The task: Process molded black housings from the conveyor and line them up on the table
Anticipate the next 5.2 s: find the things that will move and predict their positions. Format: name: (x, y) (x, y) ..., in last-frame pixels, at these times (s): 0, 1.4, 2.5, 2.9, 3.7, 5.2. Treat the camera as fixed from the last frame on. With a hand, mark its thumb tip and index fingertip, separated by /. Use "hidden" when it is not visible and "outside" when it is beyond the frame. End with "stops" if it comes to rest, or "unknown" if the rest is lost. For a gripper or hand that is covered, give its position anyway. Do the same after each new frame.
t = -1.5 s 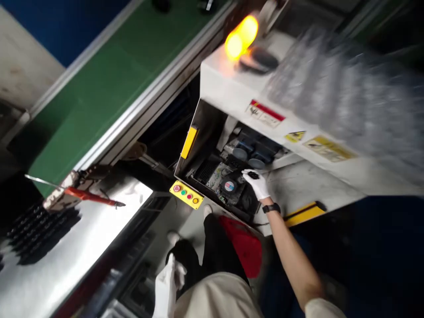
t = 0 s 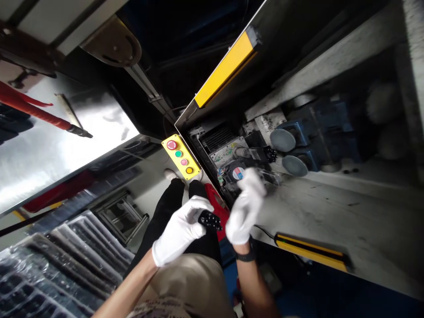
black molded housing: (210, 221) (210, 229) (210, 220) (207, 218) (195, 208) (202, 218)
black molded housing: (270, 154) (270, 153) (270, 151) (270, 151) hidden (232, 152)
left hand: (208, 229)/(211, 212) (212, 235)/(210, 217) (206, 229)/(209, 212) (201, 226)/(204, 208) (182, 215)/(190, 196) (193, 221)/(197, 205)

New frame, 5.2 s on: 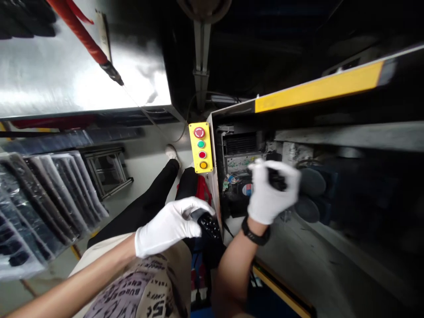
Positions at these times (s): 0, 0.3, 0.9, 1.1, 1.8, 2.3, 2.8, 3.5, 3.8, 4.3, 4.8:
black molded housing: (209, 225) (146, 184) outside outside outside outside outside outside outside stops
black molded housing: (277, 180) (195, 167) outside outside outside outside outside outside outside outside outside
left hand: (207, 232)/(210, 213) (114, 191)/(142, 181) outside outside outside outside outside outside outside outside outside
right hand: (267, 162)/(272, 167) (176, 162)/(190, 151) outside outside outside outside outside outside outside outside outside

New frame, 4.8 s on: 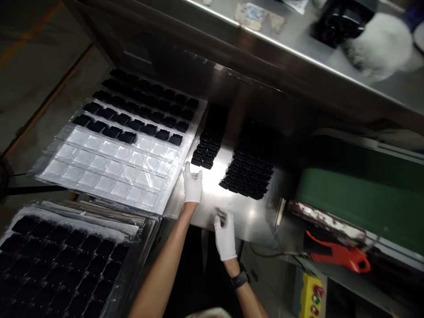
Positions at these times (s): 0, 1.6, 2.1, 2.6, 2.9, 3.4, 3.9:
black molded housing: (222, 216) (240, 218) outside outside outside outside hidden
black molded housing: hidden (221, 206) (265, 297) outside outside outside outside
left hand: (201, 173)/(190, 162) (225, 210)/(223, 203) (284, 314)/(270, 290) outside outside outside outside
right hand: (219, 216)/(220, 210) (236, 220)/(238, 215) outside outside outside outside unknown

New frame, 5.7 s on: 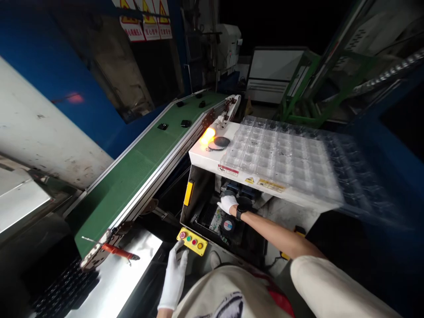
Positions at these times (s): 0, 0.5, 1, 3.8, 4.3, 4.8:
left hand: (186, 249)/(182, 240) (175, 250)/(171, 244) (156, 271)/(152, 263) outside outside outside

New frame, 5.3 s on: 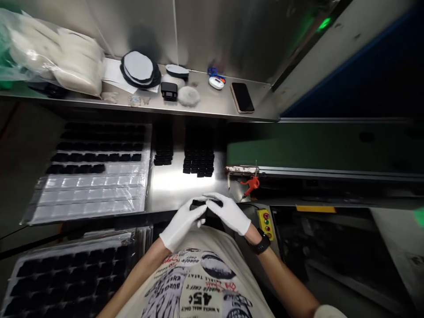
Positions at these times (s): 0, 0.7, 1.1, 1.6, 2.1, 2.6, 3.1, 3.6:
black molded housing: (213, 203) (223, 247) (231, 249) (235, 250) (239, 254) (237, 253) (235, 249) (237, 253)
black molded housing: (198, 205) (199, 249) (187, 266) (198, 261) (202, 259) (201, 251) (207, 255) (211, 255)
left hand: (209, 203)/(211, 199) (193, 231)/(212, 228) (199, 255)/(206, 250) (204, 247)/(214, 238) (204, 236)/(217, 240) (196, 227)/(216, 235) (200, 234)/(216, 234) (205, 239)/(223, 239)
right hand: (209, 200)/(203, 196) (223, 229)/(206, 222) (224, 247)/(219, 246) (234, 229)/(222, 234) (235, 232)/(223, 237) (230, 231)/(225, 244) (234, 218)/(223, 236) (235, 226)/(226, 238)

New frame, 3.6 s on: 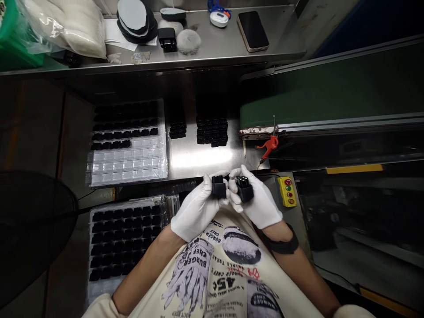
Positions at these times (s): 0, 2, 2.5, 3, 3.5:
black molded housing: (244, 189) (187, 170) (194, 168) (216, 165) (221, 163)
black molded housing: (218, 187) hidden (178, 184) (196, 180) hidden
left hand: (210, 172)/(230, 176) (161, 183)/(164, 185) (193, 175)/(186, 174) (206, 171)/(206, 170) (221, 167)/(220, 174)
right hand: (242, 164)/(233, 177) (182, 164)/(185, 159) (198, 160)/(192, 154) (222, 160)/(212, 150) (229, 165)/(217, 145)

